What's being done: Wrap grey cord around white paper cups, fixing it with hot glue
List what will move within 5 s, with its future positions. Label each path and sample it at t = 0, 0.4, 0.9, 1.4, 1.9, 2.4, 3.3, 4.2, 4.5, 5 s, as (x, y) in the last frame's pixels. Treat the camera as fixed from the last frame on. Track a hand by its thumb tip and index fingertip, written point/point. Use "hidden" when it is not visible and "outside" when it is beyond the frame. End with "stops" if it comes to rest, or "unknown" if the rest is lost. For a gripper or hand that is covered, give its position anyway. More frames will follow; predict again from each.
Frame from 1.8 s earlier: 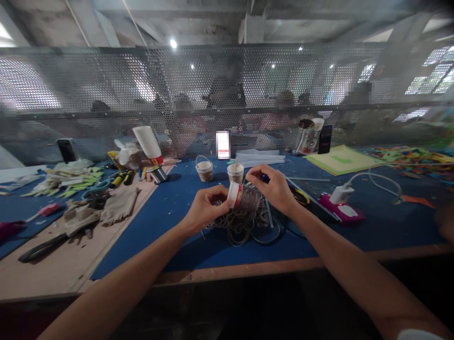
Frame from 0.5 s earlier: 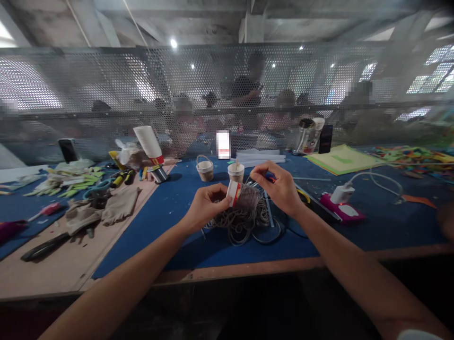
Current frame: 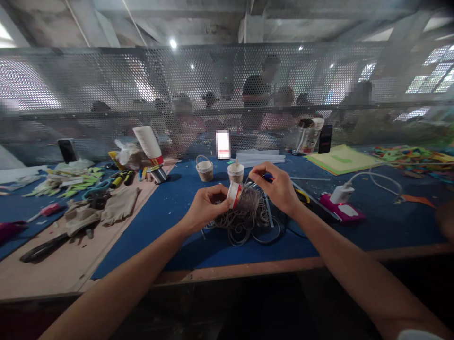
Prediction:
white paper cup with red band, wrapped in grey cord: (242, 197) (242, 198) (241, 199) (241, 199) (235, 186) (235, 187) (236, 198) stops
left hand: (234, 200)/(232, 202) (234, 201)/(233, 204) (233, 202)/(233, 204) (235, 201)/(232, 202) (226, 189)/(227, 187) (223, 183)/(227, 185) (229, 192)/(229, 198) (234, 197)/(235, 197) stops
right hand: (252, 175)/(252, 177) (251, 176)/(251, 178) (250, 178)/(250, 179) (253, 175)/(248, 176) (246, 183)/(245, 173) (245, 184)/(246, 177) (247, 188)/(247, 188) (251, 179)/(251, 175) stops

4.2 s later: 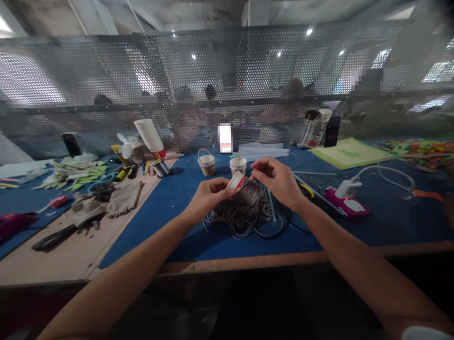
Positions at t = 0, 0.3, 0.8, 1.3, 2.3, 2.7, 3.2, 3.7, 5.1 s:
right hand: (254, 172)/(254, 168) (253, 173)/(253, 167) (254, 173)/(254, 168) (253, 173)/(255, 167) (253, 173)/(256, 166) (253, 173)/(255, 166) (252, 174)/(254, 166) (255, 170)/(258, 163) (260, 166)/(264, 161)

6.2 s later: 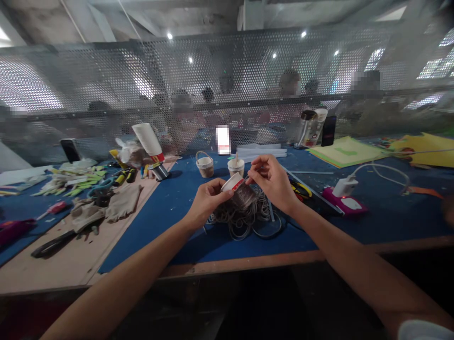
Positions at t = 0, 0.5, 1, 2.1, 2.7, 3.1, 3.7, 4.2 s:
white paper cup with red band, wrapped in grey cord: (238, 191) (238, 192) (237, 193) (234, 183) (236, 179) (239, 175) (236, 179) (236, 179)
left hand: (235, 192)/(231, 192) (236, 193)/(234, 191) (234, 193)/(232, 192) (226, 181)/(231, 183) (221, 176)/(228, 173) (218, 178)/(222, 172) (228, 185)/(231, 183) (226, 182)/(230, 181)
right hand: (250, 172)/(254, 164) (248, 174)/(252, 167) (247, 176)/(251, 169) (251, 172)/(251, 168) (240, 185)/(243, 171) (246, 178)/(248, 169) (242, 184)/(243, 170) (243, 186)/(242, 168)

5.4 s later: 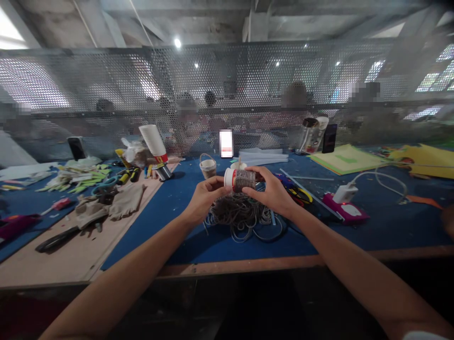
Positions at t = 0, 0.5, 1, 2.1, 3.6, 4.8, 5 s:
white paper cup with red band, wrapped in grey cord: (240, 180) (240, 179) (245, 175) (241, 178) (231, 174) (231, 179) (234, 186)
blue hot glue gun: (282, 179) (282, 179) (282, 179) (282, 179) (275, 179) (275, 150) (273, 149)
left hand: (232, 189)/(231, 184) (229, 186)/(232, 182) (223, 181)/(225, 186) (224, 178)/(230, 179) (225, 180)/(227, 176) (223, 178)/(228, 178) (223, 178)/(227, 179)
right hand: (247, 189)/(246, 171) (247, 188)/(247, 170) (249, 181)/(252, 165) (246, 187)/(247, 168) (280, 175)/(284, 179) (282, 155)/(279, 162) (273, 160)/(276, 160)

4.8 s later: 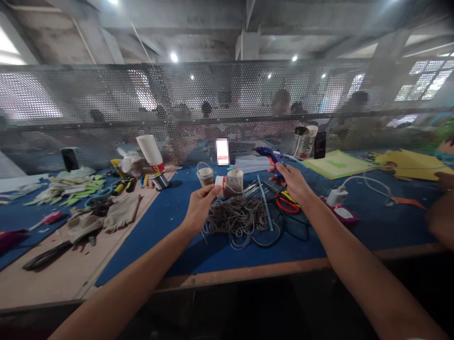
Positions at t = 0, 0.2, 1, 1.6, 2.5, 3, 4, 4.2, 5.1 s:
white paper cup with red band, wrapped in grey cord: (228, 186) (232, 193) (227, 181) (223, 181) stops
blue hot glue gun: (270, 158) (268, 157) (253, 172) (248, 183) (246, 185) stops
left hand: (221, 186)/(226, 186) (221, 186)/(225, 187) (221, 187)/(221, 185) (219, 187)/(220, 184) (218, 186)/(219, 184) stops
right hand: (276, 162)/(274, 168) (268, 168)/(271, 167) (250, 184)/(250, 184) (244, 191)/(248, 191) (245, 193)/(250, 190) (245, 194)/(251, 191) (244, 195)/(250, 193) (244, 195)/(251, 193) (243, 195)/(247, 193)

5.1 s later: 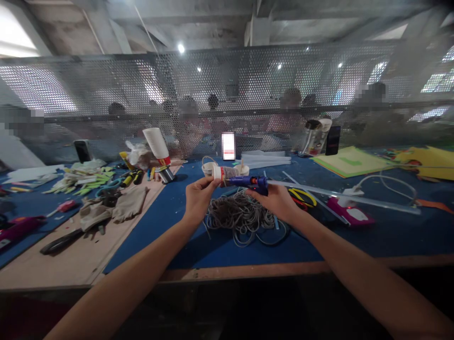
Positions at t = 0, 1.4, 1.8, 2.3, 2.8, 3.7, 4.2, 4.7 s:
white paper cup with red band, wrapped in grey cord: (226, 176) (233, 183) (235, 184) (238, 185) (242, 190) (246, 194) stops
blue hot glue gun: (251, 183) (274, 179) (274, 180) (271, 182) stops
left hand: (221, 179)/(221, 178) (225, 181)/(228, 179) (229, 184)/(231, 179) (234, 188)/(236, 182) (237, 194)/(240, 190) (240, 198)/(242, 197) stops
right hand: (248, 192)/(252, 189) (274, 180)/(281, 185) (276, 174)/(279, 175) (252, 188)/(251, 187) (256, 182)/(256, 181) (258, 180)/(257, 181) stops

